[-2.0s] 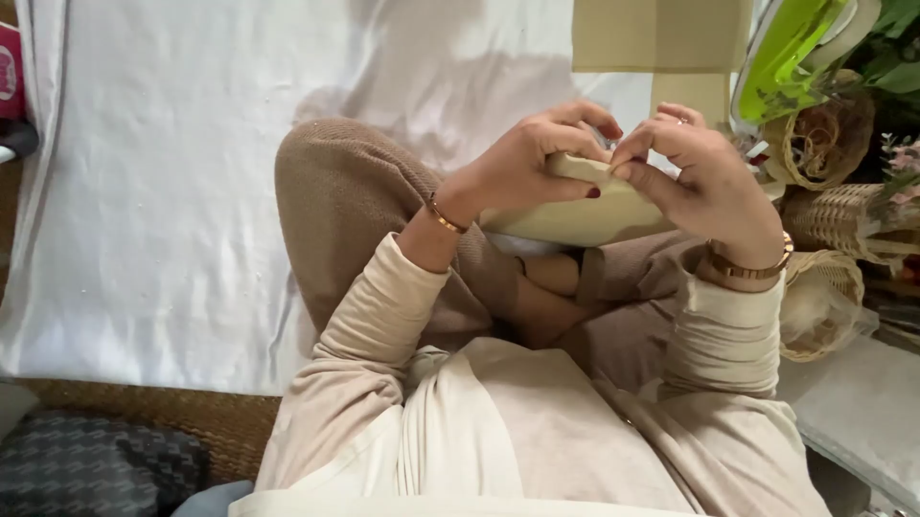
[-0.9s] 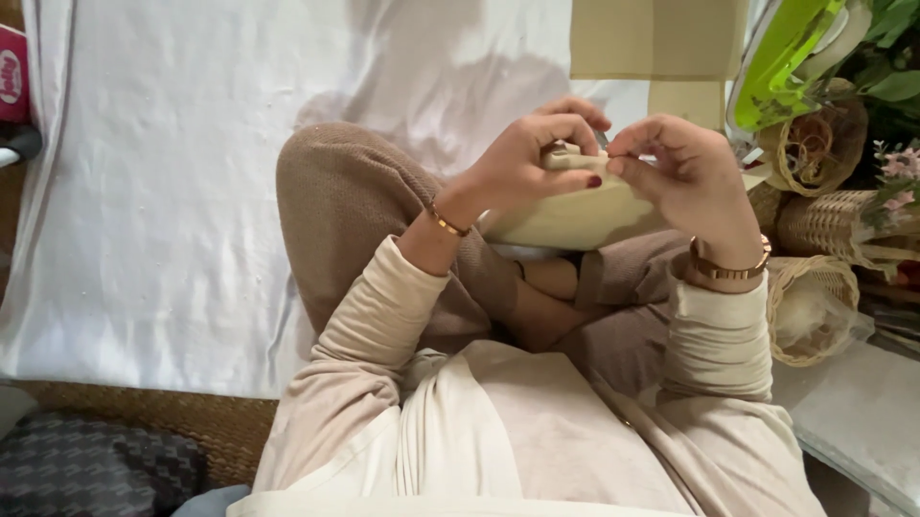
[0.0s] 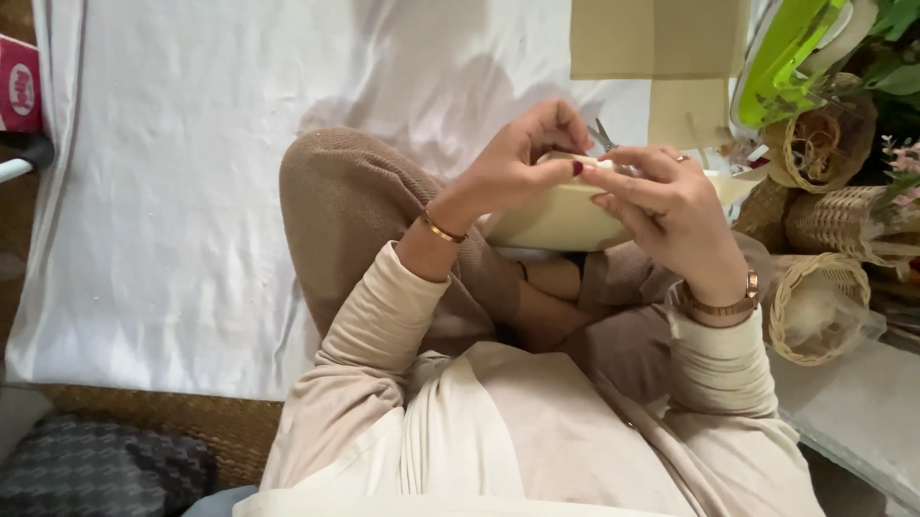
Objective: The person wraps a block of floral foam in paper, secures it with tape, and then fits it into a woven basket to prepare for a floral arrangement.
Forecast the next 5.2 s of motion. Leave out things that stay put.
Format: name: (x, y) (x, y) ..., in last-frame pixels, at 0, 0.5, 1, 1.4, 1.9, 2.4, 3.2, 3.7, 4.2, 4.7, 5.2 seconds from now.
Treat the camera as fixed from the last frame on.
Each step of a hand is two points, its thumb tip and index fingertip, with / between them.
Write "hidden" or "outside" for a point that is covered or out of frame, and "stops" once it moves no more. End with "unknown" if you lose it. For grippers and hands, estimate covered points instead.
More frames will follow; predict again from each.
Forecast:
foam block wrapped in tan paper: (601, 201) (647, 157) (644, 128) (649, 130) (664, 121) (661, 117) (671, 62) stops
left hand: (579, 167)/(591, 142) (594, 148)/(588, 105) (600, 162)/(603, 110) (594, 162)/(601, 139) (600, 149)/(592, 148) (577, 124)/(569, 112) (569, 154)/(601, 134) (590, 153)/(614, 134) (592, 153)/(618, 134) (600, 148)/(613, 147) (593, 155)/(618, 141)
right hand: (599, 194)/(583, 173) (633, 163)/(612, 140) (628, 150)/(611, 122) (641, 144)/(618, 121) (610, 137)/(622, 133) (607, 112)/(627, 97) (573, 161)/(613, 120) (605, 165)/(595, 142) (602, 161)/(614, 158) (607, 159)/(626, 151) (601, 168)/(630, 158)

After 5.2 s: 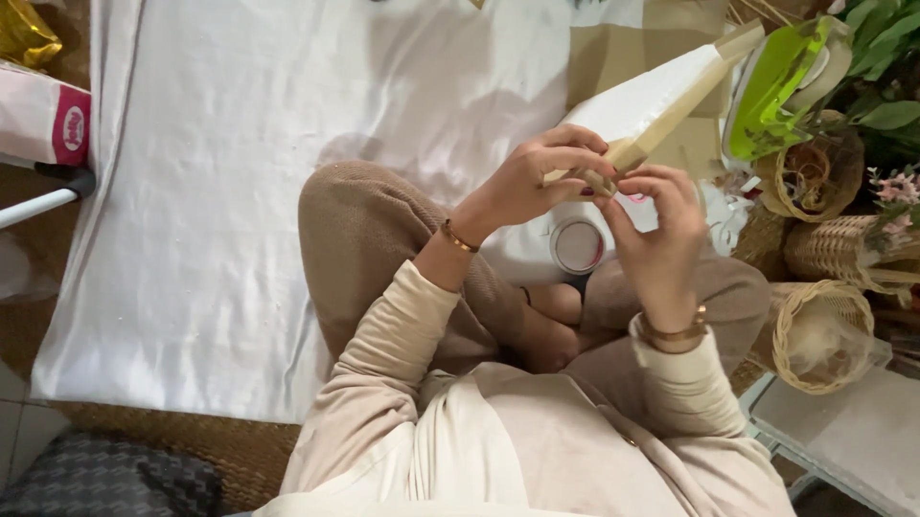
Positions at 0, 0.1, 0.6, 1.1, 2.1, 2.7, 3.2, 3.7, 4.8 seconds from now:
foam block wrapped in tan paper: (654, 101) (655, 101) (655, 102) (656, 98) (659, 89) (646, 76) (667, 77) (665, 84) (669, 92)
left hand: (590, 182)/(611, 170) (588, 183)/(610, 169) (594, 189)/(605, 176) (600, 173)/(606, 166) (599, 165)/(607, 134) (578, 145)/(582, 114) (581, 149)/(592, 125) (581, 157)/(589, 132) (589, 164)/(599, 139)
right hand: (596, 194)/(623, 184) (593, 194)/(614, 185) (604, 186)/(599, 181) (610, 165)/(616, 169) (604, 162)/(621, 154) (652, 177)/(651, 168) (790, 156)/(783, 152) (798, 124)/(802, 125) (769, 153)/(769, 161)

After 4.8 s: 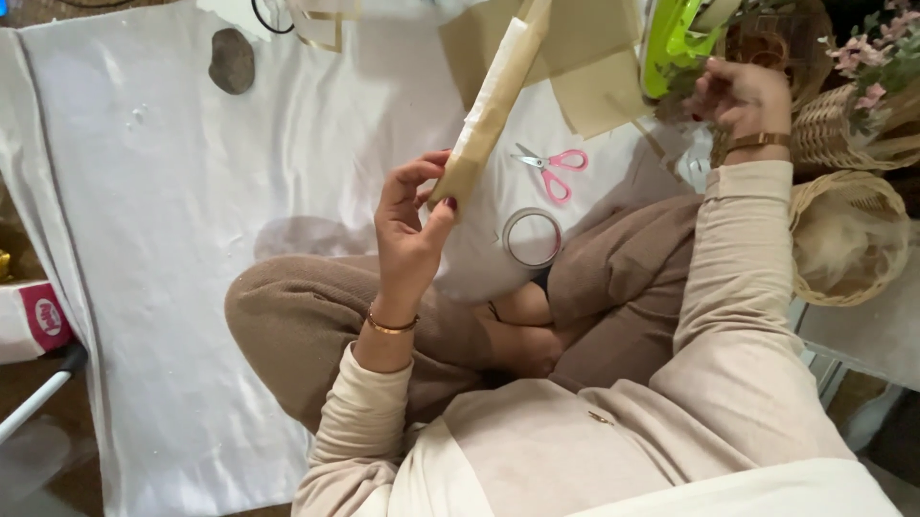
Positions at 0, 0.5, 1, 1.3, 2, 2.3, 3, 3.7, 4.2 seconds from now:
foam block wrapped in tan paper: (493, 101) (499, 101) (500, 103) (500, 104) (492, 102) (466, 94) (455, 90) (416, 230) (438, 226)
piece of clear tape: hidden hidden hidden hidden hidden (666, 106) (448, 164) (425, 221) (429, 203)
left hand: (449, 202)/(441, 178) (457, 203)/(446, 180) (458, 205)/(451, 182) (462, 204)/(453, 179) (456, 198)/(446, 175) (438, 195)/(443, 186) (444, 188)/(434, 173) (410, 248)/(425, 235) (410, 235)/(418, 218)
right hand: (706, 60)/(708, 69) (710, 45)/(710, 46) (699, 52)/(704, 59) (692, 53)/(695, 59) (686, 57)/(701, 61) (661, 91)/(666, 90) (451, 162)/(451, 156) (441, 216)/(373, 130) (441, 196)/(376, 141)

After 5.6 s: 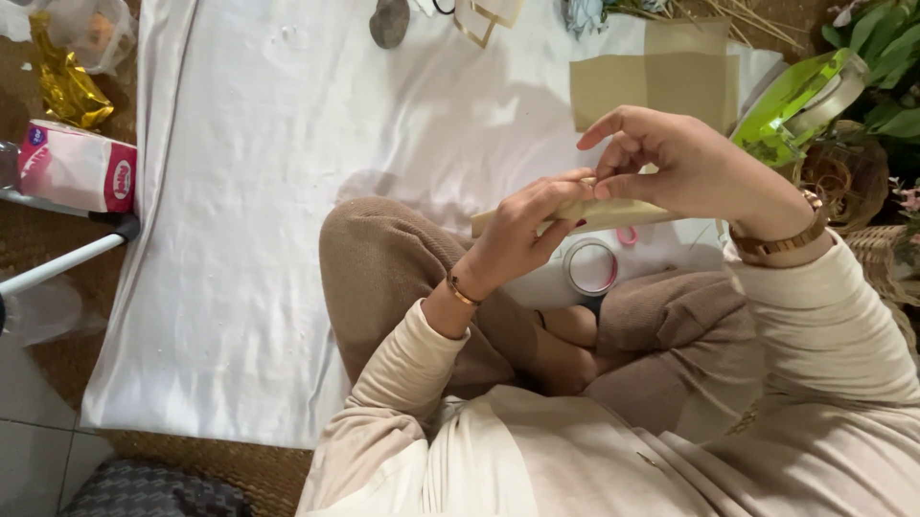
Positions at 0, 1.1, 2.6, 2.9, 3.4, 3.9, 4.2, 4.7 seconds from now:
foam block wrapped in tan paper: (601, 210) (614, 213) (589, 201) (564, 182) (594, 142) (605, 142) (607, 140) (616, 139)
left hand: (574, 211)/(588, 195) (582, 217)/(608, 197) (529, 185)/(537, 169) (592, 241)/(619, 211) (615, 241)/(616, 221) (620, 239)/(630, 228) (625, 234)/(631, 224) (635, 238)/(638, 211)
right hand: (599, 191)/(582, 151) (612, 184)/(606, 156) (651, 223)/(665, 189) (607, 229)/(638, 207) (601, 256)/(617, 216) (617, 247)/(622, 224) (625, 239)/(637, 217) (627, 229)/(634, 222)

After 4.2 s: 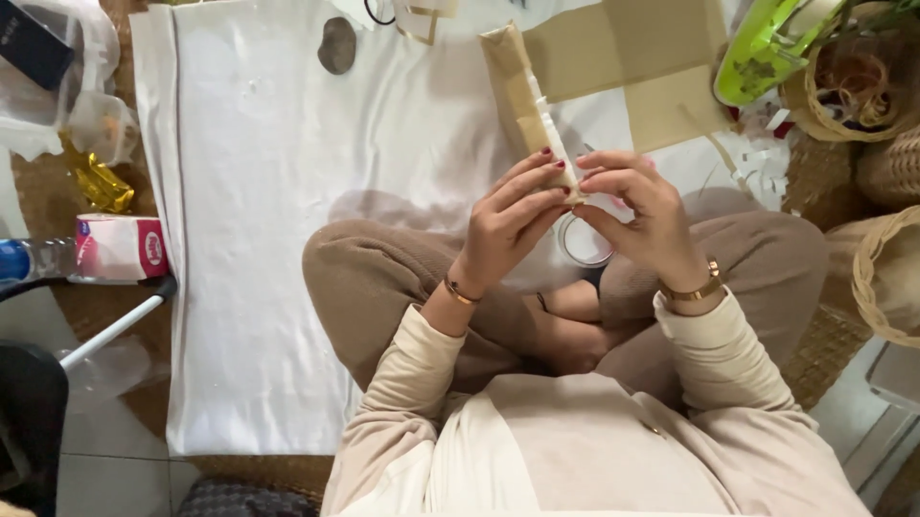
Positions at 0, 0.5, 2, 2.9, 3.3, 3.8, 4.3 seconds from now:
left hand: (568, 203)/(569, 193) (583, 205)/(574, 178) (573, 206)/(562, 203) (577, 204)/(582, 186) (581, 200)/(587, 180) (584, 200)/(589, 177) (588, 191)/(580, 179)
right hand: (577, 207)/(581, 183) (578, 196)/(581, 188) (578, 199)/(574, 189) (588, 181)/(583, 186) (591, 173)/(591, 171) (598, 191)/(599, 160) (584, 183)/(587, 147)

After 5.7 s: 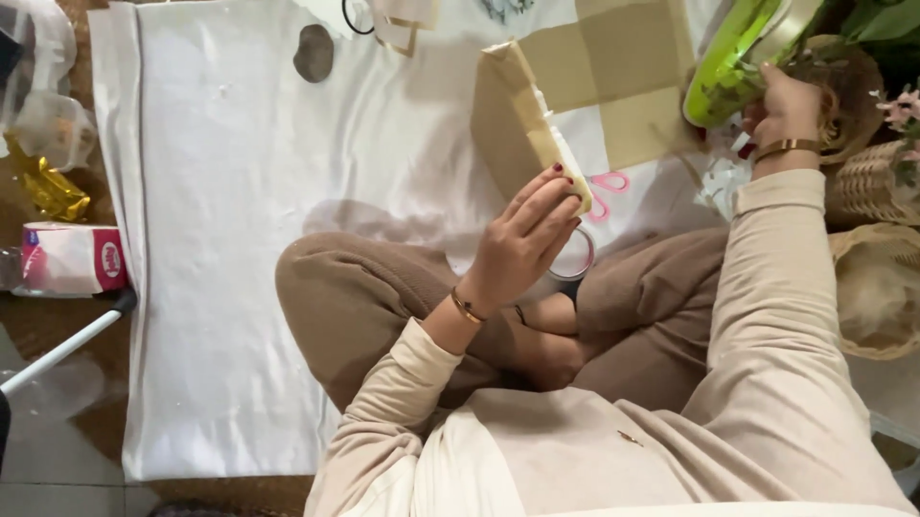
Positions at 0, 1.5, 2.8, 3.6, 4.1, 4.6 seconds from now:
piece of clear tape: hidden hidden hidden (739, 99) (683, 123) (590, 207)
right hand: (763, 57)/(755, 78) (753, 83)/(752, 90) (748, 92)/(751, 96) (742, 101)/(742, 101) (685, 137)/(681, 124) (598, 199)/(634, 137)

